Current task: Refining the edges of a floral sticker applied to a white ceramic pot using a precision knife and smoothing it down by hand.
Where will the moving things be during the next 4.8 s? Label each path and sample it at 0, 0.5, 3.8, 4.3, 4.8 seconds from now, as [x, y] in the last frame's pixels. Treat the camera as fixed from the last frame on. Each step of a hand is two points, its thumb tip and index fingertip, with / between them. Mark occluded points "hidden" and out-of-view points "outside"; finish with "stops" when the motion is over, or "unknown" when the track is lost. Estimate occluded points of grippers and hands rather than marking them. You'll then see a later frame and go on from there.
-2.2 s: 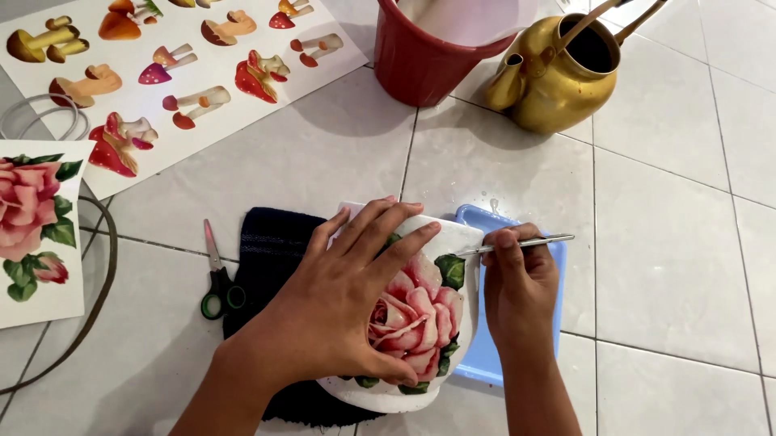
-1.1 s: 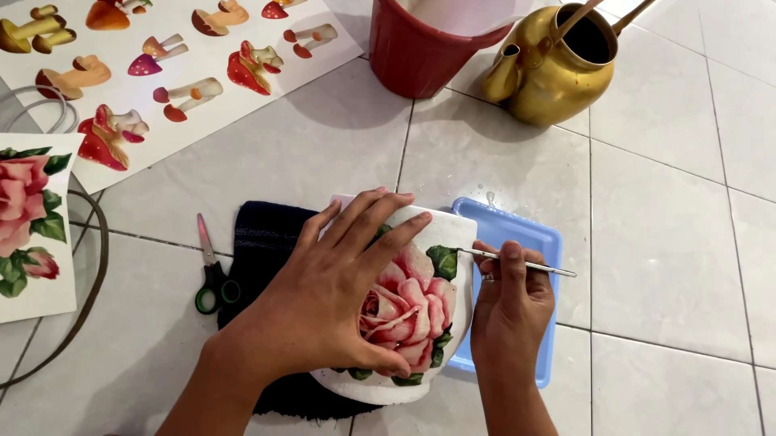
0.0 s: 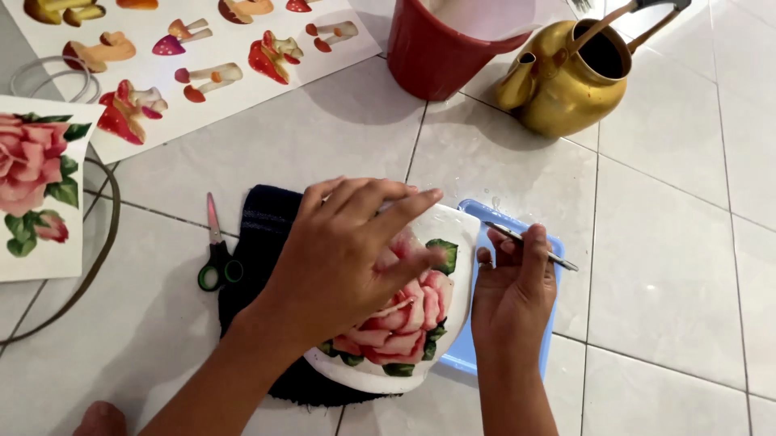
silver precision knife: [531, 246] [593, 298] hidden hidden [535, 279]
left hand: [446, 258]/[434, 194] [483, 174]/[498, 160] [204, 409]/[195, 407] [214, 307]/[212, 295] outside/[507, 4]
right hand: [542, 233]/[524, 234] [607, 283]/[587, 284] unknown

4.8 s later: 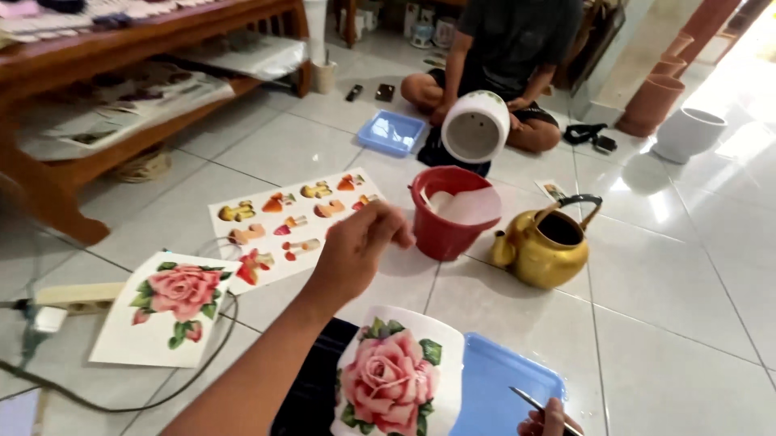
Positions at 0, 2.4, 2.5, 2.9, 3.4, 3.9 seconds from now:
white ceramic pot with pink rose sticker: [399, 378] [364, 359] [366, 362] [362, 358] [354, 351] [354, 354]
silver precision knife: [546, 412] hidden hidden [509, 378] [525, 385] [504, 386]
left hand: [399, 222]/[407, 231] [310, 314]/[342, 323] [309, 317]/[339, 326] [332, 326]/[330, 307] [361, 386]/[369, 300] [370, 380]/[368, 293]

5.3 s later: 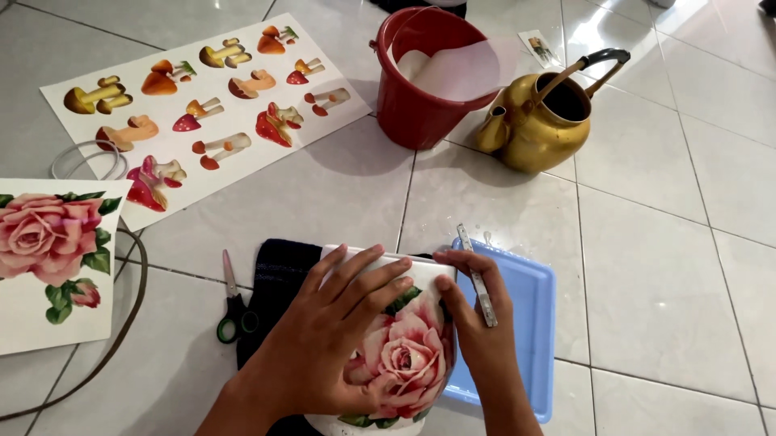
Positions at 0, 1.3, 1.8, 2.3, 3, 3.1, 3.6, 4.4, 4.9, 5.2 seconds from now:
white ceramic pot with pink rose sticker: [384, 344] [383, 346] [373, 354] [375, 337] [376, 339] [375, 338] [366, 342] [356, 345] stops
silver precision knife: [477, 276] [530, 314] [477, 336] [453, 336] [445, 341] [448, 339] [455, 339] [427, 337] [421, 335] [417, 335]
left hand: [385, 382]/[411, 280] [386, 379]/[402, 255] [391, 375]/[398, 259] [391, 386]/[399, 256] [392, 368]/[397, 263] [387, 362]/[393, 262] [372, 355]/[376, 264] [365, 312]/[368, 270] [367, 314]/[382, 265] [370, 313]/[382, 265]
right hand: [434, 287]/[446, 260] [508, 298]/[507, 285] [454, 322]/[476, 301] [437, 326]/[459, 306] [427, 329]/[439, 308] [432, 327]/[444, 306] [437, 330]/[449, 310] [406, 330]/[416, 302] [401, 329]/[409, 301] [397, 328]/[409, 300]

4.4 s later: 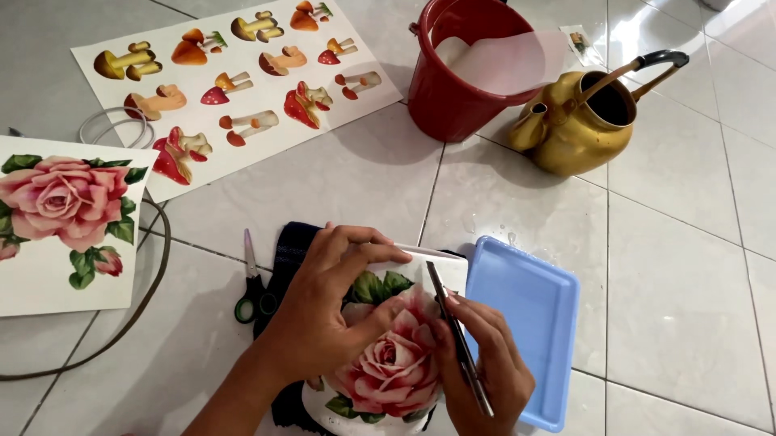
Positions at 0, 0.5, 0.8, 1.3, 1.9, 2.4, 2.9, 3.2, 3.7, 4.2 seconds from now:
silver precision knife: [460, 339] [453, 336] [449, 336] [436, 350] [444, 360] [469, 344] [475, 313] [473, 306] [463, 325] [474, 316]
left hand: [398, 308]/[405, 265] [398, 310]/[419, 261] [402, 309]/[419, 261] [397, 306]/[416, 258] [393, 308]/[410, 257] [391, 308]/[410, 256] [387, 300]/[404, 251] [385, 294]/[401, 244] stops
right hand: [437, 330]/[451, 302] [431, 328]/[444, 301] [427, 326]/[443, 299] [414, 343]/[429, 317] [420, 355]/[432, 331] [446, 347]/[449, 320] [454, 323]/[455, 295] [452, 318]/[452, 289] [437, 331]/[444, 306] [453, 325]/[454, 301]

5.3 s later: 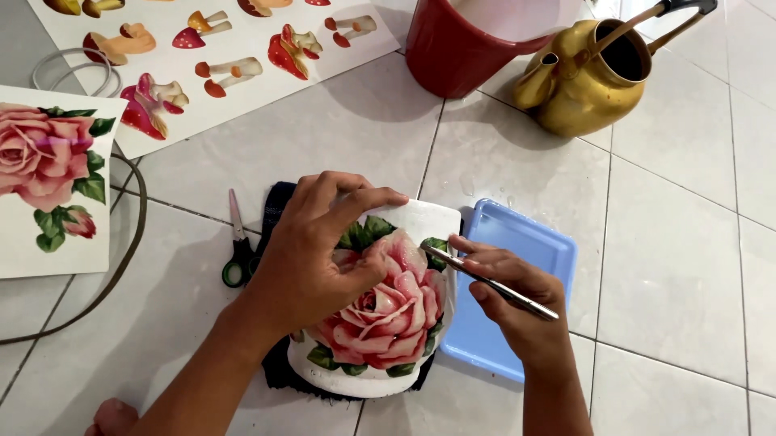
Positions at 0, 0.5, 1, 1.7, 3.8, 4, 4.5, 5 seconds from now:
white ceramic pot with pink rose sticker: [376, 298] [379, 299] [379, 300] [420, 264] stops
silver precision knife: [491, 282] [495, 280] [503, 261] [622, 304] hidden [507, 248] [571, 270] [609, 292]
left hand: [377, 258]/[399, 202] [384, 262]/[403, 206] [390, 271]/[411, 211] [427, 224]/[446, 204] outside/[543, 1] outside/[495, 0] outside [382, 395]/[414, 217]
right hand: [468, 295]/[471, 275] [477, 289]/[477, 270] [489, 266]/[487, 241] [632, 308]/[613, 273] unknown

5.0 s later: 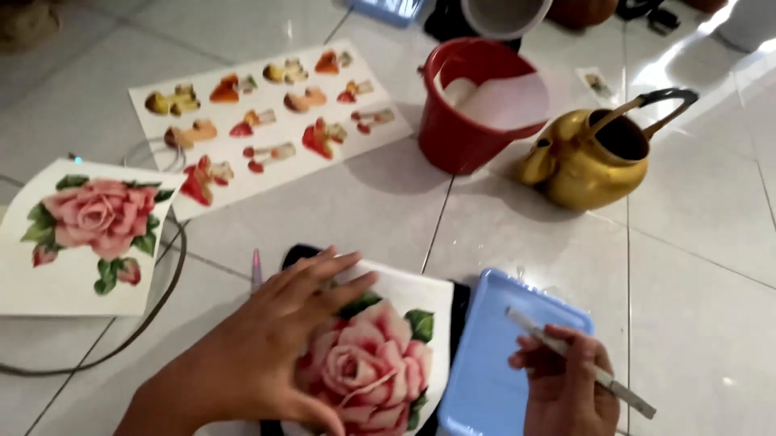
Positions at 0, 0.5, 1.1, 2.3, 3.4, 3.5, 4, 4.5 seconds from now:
white ceramic pot with pink rose sticker: [373, 354] [365, 359] [370, 369] [384, 355] [384, 355] [384, 355] [403, 370] [406, 364]
silver precision knife: [580, 361] [577, 392] [487, 383] hidden [519, 390] [513, 391] [488, 377] [504, 367]
left hand: outside/[371, 282] [362, 431]/[375, 290] outside/[383, 296] unknown
right hand: [585, 346]/[552, 336] [581, 370]/[550, 363] [479, 356]/[481, 341] unknown

